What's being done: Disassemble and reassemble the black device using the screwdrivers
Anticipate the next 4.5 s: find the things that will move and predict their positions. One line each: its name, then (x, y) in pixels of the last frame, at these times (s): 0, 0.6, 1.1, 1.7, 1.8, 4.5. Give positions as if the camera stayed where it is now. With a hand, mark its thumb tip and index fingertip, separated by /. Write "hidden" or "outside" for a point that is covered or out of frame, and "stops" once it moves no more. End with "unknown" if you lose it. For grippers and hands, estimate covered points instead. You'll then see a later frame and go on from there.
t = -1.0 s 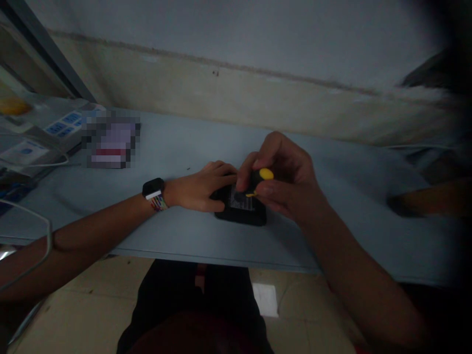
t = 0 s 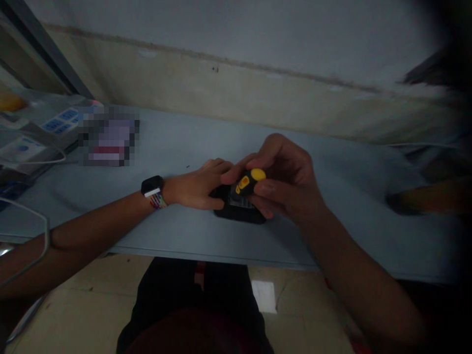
right hand: (259, 188)/(253, 172) (253, 197)/(252, 173) (258, 185)/(259, 170) (260, 189)/(256, 173) (253, 191)/(258, 169) (263, 170)/(244, 167)

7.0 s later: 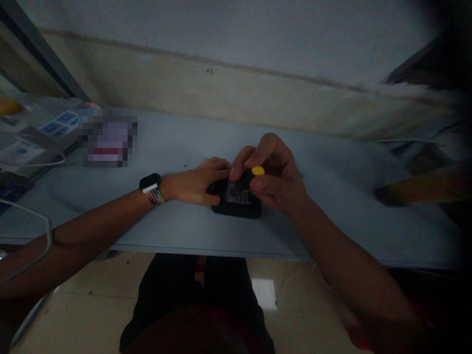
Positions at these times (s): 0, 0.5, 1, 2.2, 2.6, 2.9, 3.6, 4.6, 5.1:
black and yellow screwdriver: (247, 180) (246, 176) hidden (233, 172) (238, 175) (233, 175) (236, 177) (237, 173) (235, 172)
right hand: (245, 185)/(248, 168) (229, 187)/(228, 175) (211, 169)/(235, 166) (228, 179)/(237, 177) (234, 182)/(235, 163) (237, 182)/(232, 174) (242, 186)/(230, 176) (242, 181)/(228, 161) (229, 183)/(237, 169)

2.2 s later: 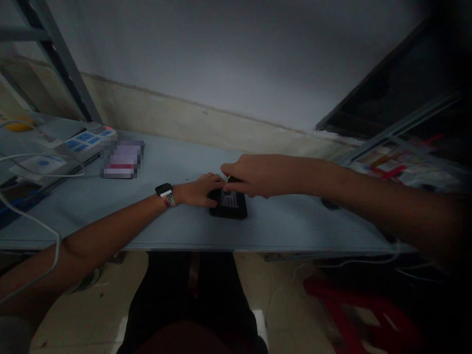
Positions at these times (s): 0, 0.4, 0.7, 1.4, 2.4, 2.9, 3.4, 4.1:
black and yellow screwdriver: (229, 181) (232, 183) (229, 183) (231, 185) (232, 182) (230, 182) (247, 170) (218, 160)
right hand: (227, 185)/(232, 185) (230, 187)/(229, 176) (233, 187)/(228, 183) (236, 190)/(227, 184) (236, 187)/(225, 174) (226, 189)/(230, 180) (243, 173)/(253, 169) (218, 158)/(221, 160)

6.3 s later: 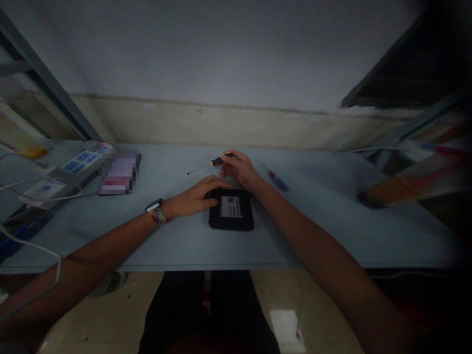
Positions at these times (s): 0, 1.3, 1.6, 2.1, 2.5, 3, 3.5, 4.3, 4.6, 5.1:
black and yellow screwdriver: (219, 161) (232, 156) (233, 157) (232, 156) (232, 157) (233, 156) (231, 157) (232, 153) (233, 152) (248, 150)
tiny dark screw: (188, 174) (205, 164) (206, 165) (205, 166) (205, 167) (205, 167) (204, 167) (202, 167) (202, 168) (237, 189)
left hand: (220, 201)/(233, 189) (205, 168)/(203, 168) (206, 169)/(203, 170) (206, 171)/(202, 170) (206, 172)/(201, 171) (206, 172)/(201, 171) (206, 171)/(199, 171) (205, 170)/(198, 170) (206, 171)/(198, 169) (201, 166)/(202, 169)
right hand: (221, 156)/(223, 157) (234, 147)/(238, 152) (236, 149)/(239, 152) (235, 148)/(239, 151) (235, 148)/(239, 152) (236, 148)/(239, 151) (234, 148)/(237, 152) (238, 144)/(241, 148) (235, 148)/(239, 147) (248, 138)/(247, 136)

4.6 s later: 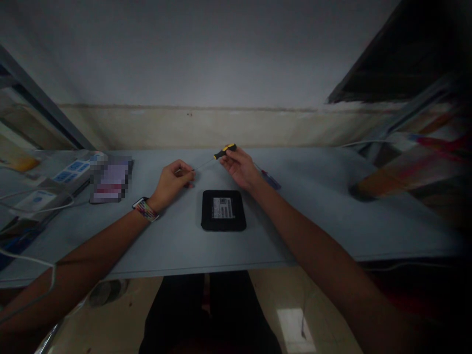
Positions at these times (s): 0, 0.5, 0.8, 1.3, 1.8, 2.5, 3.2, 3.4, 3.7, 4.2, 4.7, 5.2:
black and yellow screwdriver: (223, 153) (236, 151) (243, 162) (249, 175) (245, 177) (244, 182) (257, 201) (258, 198) (249, 196) (245, 195) stops
tiny dark screw: (193, 171) (226, 190) hidden hidden hidden hidden hidden hidden hidden hidden hidden hidden
left hand: (197, 173)/(190, 172) (192, 169)/(193, 172) (209, 197)/(212, 192) (221, 238)/(236, 211) stops
right hand: (225, 150)/(229, 148) (235, 140)/(234, 137) (243, 159)/(236, 148) (250, 174)/(243, 162) (245, 179)/(238, 167) (243, 193)/(240, 175) (264, 215)/(255, 196) (256, 218)/(256, 189) (259, 198)/(245, 188) (251, 197)/(242, 185) (254, 191)/(239, 183) (255, 188)/(240, 184)

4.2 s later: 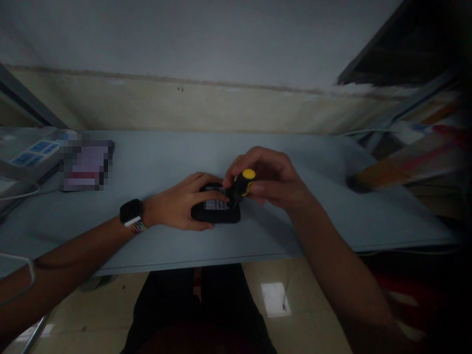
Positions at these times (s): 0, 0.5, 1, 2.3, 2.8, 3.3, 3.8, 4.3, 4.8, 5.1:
black and yellow screwdriver: (242, 186) (243, 183) (244, 182) (251, 184) (252, 186) (255, 190) (251, 189) (247, 190) (247, 186) (248, 185)
right hand: (249, 188)/(239, 173) (253, 181)/(235, 171) (255, 177)/(236, 172) (255, 191)/(253, 166) (258, 190)/(256, 171) (262, 204)/(253, 178) (257, 201)/(251, 180) (259, 192)/(249, 180) (263, 176)/(250, 174) (265, 176)/(248, 166)

